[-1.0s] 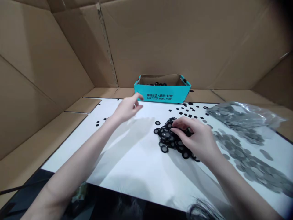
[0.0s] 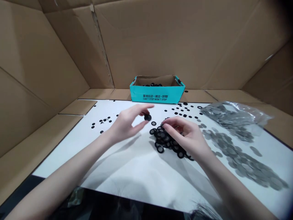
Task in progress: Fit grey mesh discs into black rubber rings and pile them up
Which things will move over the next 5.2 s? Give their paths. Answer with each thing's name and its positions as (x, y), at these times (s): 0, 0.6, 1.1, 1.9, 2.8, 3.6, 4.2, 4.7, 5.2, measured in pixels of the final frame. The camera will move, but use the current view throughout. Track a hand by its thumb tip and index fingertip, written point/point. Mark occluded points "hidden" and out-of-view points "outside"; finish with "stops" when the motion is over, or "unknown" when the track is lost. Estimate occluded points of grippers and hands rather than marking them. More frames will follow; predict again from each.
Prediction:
black rubber ring: (148, 117) (159, 131) (157, 133) (157, 131) (148, 124) (149, 131) (152, 129) (155, 131) (154, 128)
grey mesh disc: hidden hidden hidden hidden hidden (212, 132) (198, 126) (157, 129) (153, 130)
left hand: (145, 120)/(152, 106) (159, 134)/(164, 120) (159, 135)/(156, 125) (161, 133)/(154, 120) (152, 125)/(147, 117) (153, 129)/(150, 119) (156, 131)/(150, 121) (157, 134)/(151, 122) (155, 130)/(150, 122)
right hand: (164, 125)/(163, 126) (160, 132)/(166, 119) (160, 133)/(165, 126) (166, 131)/(163, 134) (208, 121)/(209, 120) (215, 131)/(215, 132) (196, 124)/(198, 127) (158, 127)/(158, 130) (155, 130)/(156, 126)

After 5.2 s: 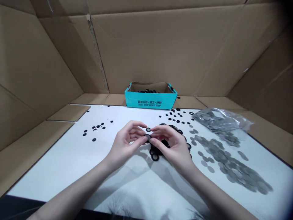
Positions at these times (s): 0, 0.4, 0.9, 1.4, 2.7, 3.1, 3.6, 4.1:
black rubber ring: (148, 138) (150, 139) (151, 140) (150, 143) (153, 141) (152, 143) (152, 146) (152, 143)
grey mesh disc: (148, 138) (150, 139) (151, 141) (150, 143) (153, 141) (152, 143) (152, 146) (152, 143)
left hand: (150, 137)/(145, 129) (150, 138)/(148, 130) (151, 142)/(147, 133) (151, 143)/(147, 135) (151, 143)/(152, 138) (149, 147)/(152, 143) (150, 149)/(155, 146) (151, 145)/(155, 138)
right hand: (150, 138)/(151, 133) (151, 141)/(154, 134) (154, 142)/(163, 138) (156, 143)/(166, 141) (155, 142)/(161, 140) (155, 144)/(163, 145) (156, 144)/(164, 144) (154, 143)/(161, 141)

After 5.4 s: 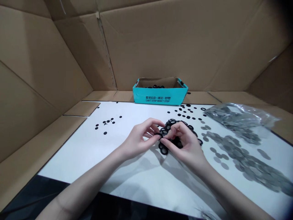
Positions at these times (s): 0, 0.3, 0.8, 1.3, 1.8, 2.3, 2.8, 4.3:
left hand: (159, 137)/(164, 128) (159, 139)/(165, 132) (159, 139)/(165, 133) (164, 142)/(166, 127) (168, 145)/(171, 129) (164, 138)/(166, 128) (163, 140)/(167, 131) (165, 135)/(157, 126)
right hand: (163, 136)/(173, 135) (165, 137)/(173, 136) (165, 136)/(172, 135) (165, 135)/(177, 133) (167, 135)/(171, 133) (164, 135)/(174, 129) (163, 139)/(171, 130) (162, 140)/(169, 130)

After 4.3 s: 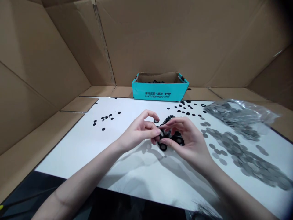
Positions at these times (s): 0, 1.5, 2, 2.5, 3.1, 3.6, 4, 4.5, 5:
black rubber ring: (161, 133) (175, 124) (176, 123) (175, 123) hidden hidden hidden hidden hidden
grey mesh disc: (161, 133) (175, 124) (176, 123) (175, 123) hidden hidden hidden hidden hidden
handful of black rubber rings: hidden hidden (159, 83) (152, 78) (138, 68) (129, 110) (124, 112) stops
grey mesh disc: hidden hidden hidden hidden hidden hidden hidden (221, 135) (224, 129)
right hand: (160, 137)/(168, 126) (178, 124)/(178, 125) (182, 122)/(182, 123) (184, 118)/(184, 122) (187, 115)/(187, 118) (214, 99)/(214, 120) (219, 130)/(224, 132) (225, 136)/(222, 136) (225, 130)/(224, 132)

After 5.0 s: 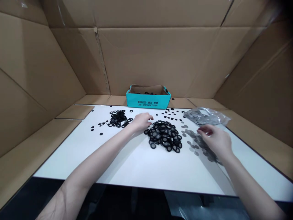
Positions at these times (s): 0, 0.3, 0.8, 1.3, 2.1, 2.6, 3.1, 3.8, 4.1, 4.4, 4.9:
black rubber ring: (151, 120) (153, 121) (149, 125) (151, 127) (149, 130) stops
grey mesh disc: (198, 130) (201, 129) (154, 124) (152, 126) (149, 130) stops
left hand: (151, 122)/(150, 118) (156, 121)/(155, 118) (150, 127)/(149, 127) (152, 132)/(151, 131) (149, 130)/(149, 123) (149, 130)/(148, 122) (149, 131)/(149, 125) (148, 131)/(149, 125) (148, 132)/(149, 126) (147, 133)/(151, 129) (148, 131)/(152, 127)
right hand: (199, 131)/(199, 132) (202, 129)/(202, 131) (154, 123)/(155, 123) (151, 125)/(154, 122) (150, 132)/(152, 129) (151, 130)/(156, 124) (151, 130)/(163, 126) (153, 131)/(163, 126) (154, 131)/(163, 126) (154, 132)/(164, 128) (152, 132)/(160, 129)

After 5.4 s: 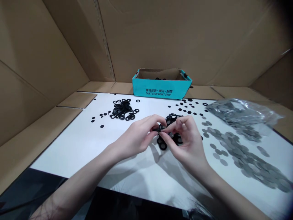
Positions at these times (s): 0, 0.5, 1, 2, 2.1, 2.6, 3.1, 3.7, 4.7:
left hand: (155, 132)/(164, 129) (158, 131)/(163, 127) (158, 134)/(162, 126) (156, 133)/(163, 129) (155, 135)/(163, 132) (158, 132)/(161, 123) (162, 135)/(164, 121) (164, 137)/(171, 121) (167, 138)/(171, 116)
right hand: (163, 132)/(177, 131) (163, 131)/(175, 129) (162, 131)/(173, 128) (164, 131)/(175, 131) (164, 132)/(176, 133) (164, 130)/(176, 129) (164, 129)/(177, 127) (163, 131)/(170, 127) (166, 128)/(170, 125)

